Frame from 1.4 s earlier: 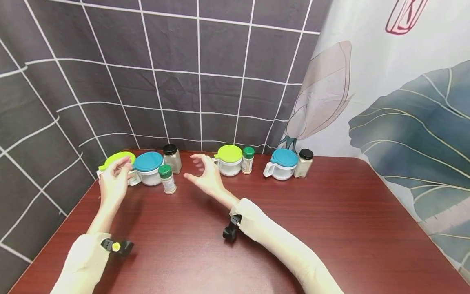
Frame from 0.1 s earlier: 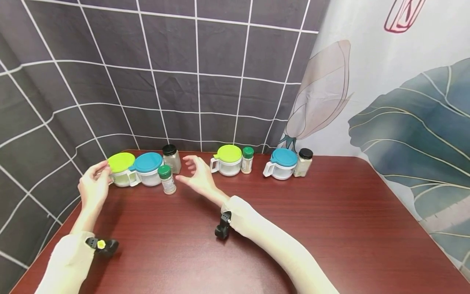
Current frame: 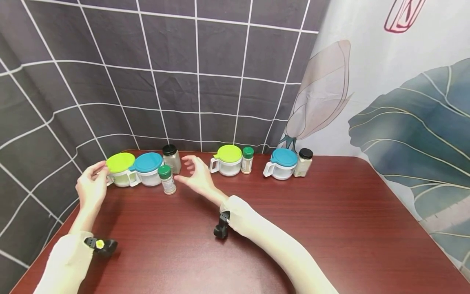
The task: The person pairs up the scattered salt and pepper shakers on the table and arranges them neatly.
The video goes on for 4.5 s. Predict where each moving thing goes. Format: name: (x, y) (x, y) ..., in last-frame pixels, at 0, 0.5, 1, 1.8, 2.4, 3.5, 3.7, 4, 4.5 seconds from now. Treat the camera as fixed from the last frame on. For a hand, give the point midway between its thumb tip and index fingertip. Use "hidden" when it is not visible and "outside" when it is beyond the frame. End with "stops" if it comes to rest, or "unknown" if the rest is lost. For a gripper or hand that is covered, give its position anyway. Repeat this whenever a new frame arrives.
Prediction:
white seasoning pot with lime green lid: (122, 169) (122, 169) (122, 169) (122, 169) (120, 169) (116, 173) stops
left hand: (105, 165) (97, 165) (92, 169) (101, 171) (100, 175) (96, 179) (96, 180) (100, 179) (98, 183)
right hand: (181, 169) (177, 169) (175, 170) (169, 173) (165, 174) stops

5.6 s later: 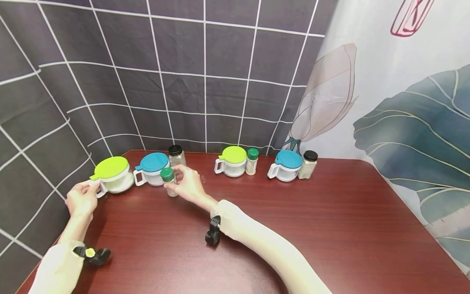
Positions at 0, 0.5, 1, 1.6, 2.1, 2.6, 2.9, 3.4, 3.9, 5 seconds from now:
white seasoning pot with lime green lid: (115, 175) (112, 173) (109, 173) (111, 174) (121, 175) (135, 178) (140, 178) (149, 178) (157, 178) (175, 177)
small shaker with green cap: (170, 181) (169, 180) (170, 179) (175, 178) (179, 178) (183, 178) (185, 179) (189, 179) (194, 180) (208, 179)
left hand: (97, 183) (95, 182) (90, 181) (91, 182) (102, 182) (116, 184) (121, 184) (129, 184) (139, 182) (156, 181)
right hand: (169, 179) (168, 177) (169, 176) (174, 175) (179, 176) (183, 177) (185, 177) (189, 178) (195, 179) (209, 179)

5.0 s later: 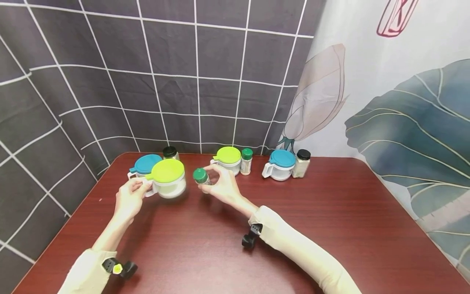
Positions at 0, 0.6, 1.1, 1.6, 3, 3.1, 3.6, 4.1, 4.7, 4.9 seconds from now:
white seasoning pot with lime green lid: (169, 178) (177, 178) (186, 179) (194, 178) (211, 177) (213, 177) (219, 177) (222, 179) (226, 179) (227, 179)
small shaker with green cap: (202, 180) (210, 180) (216, 180) (221, 179) (236, 176) (237, 176) (242, 177) (244, 178) (248, 178) (248, 179)
left hand: (150, 182) (160, 183) (168, 183) (176, 181) (197, 178) (198, 178) (205, 179) (208, 180) (213, 181) (213, 181)
right hand: (203, 179) (211, 180) (217, 179) (221, 178) (238, 173) (239, 174) (244, 173) (246, 174) (250, 174) (250, 174)

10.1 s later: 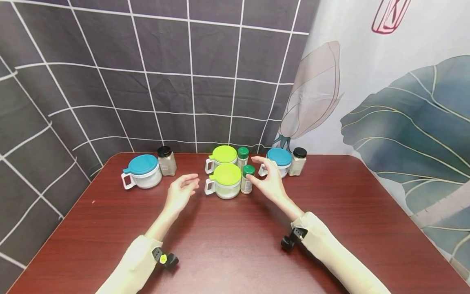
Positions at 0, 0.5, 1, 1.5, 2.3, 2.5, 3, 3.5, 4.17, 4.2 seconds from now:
left hand: (199, 178) (193, 177) (185, 176) (177, 175) (164, 173) (161, 173) (155, 172) (148, 171) (141, 170) (140, 169)
right hand: (252, 168) (248, 165) (239, 164) (230, 164) (212, 165) (208, 165) (199, 164) (191, 162) (183, 161) (182, 161)

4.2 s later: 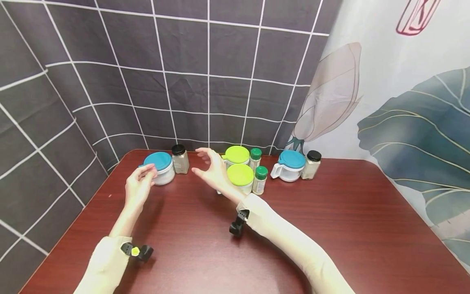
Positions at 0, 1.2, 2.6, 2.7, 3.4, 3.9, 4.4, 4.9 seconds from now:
left hand: (156, 167) (142, 166) (137, 166) (136, 167) (141, 170) (143, 171) stops
right hand: (197, 160) (190, 157) (184, 156) (184, 156) (184, 155) (185, 156) (184, 158) (186, 160)

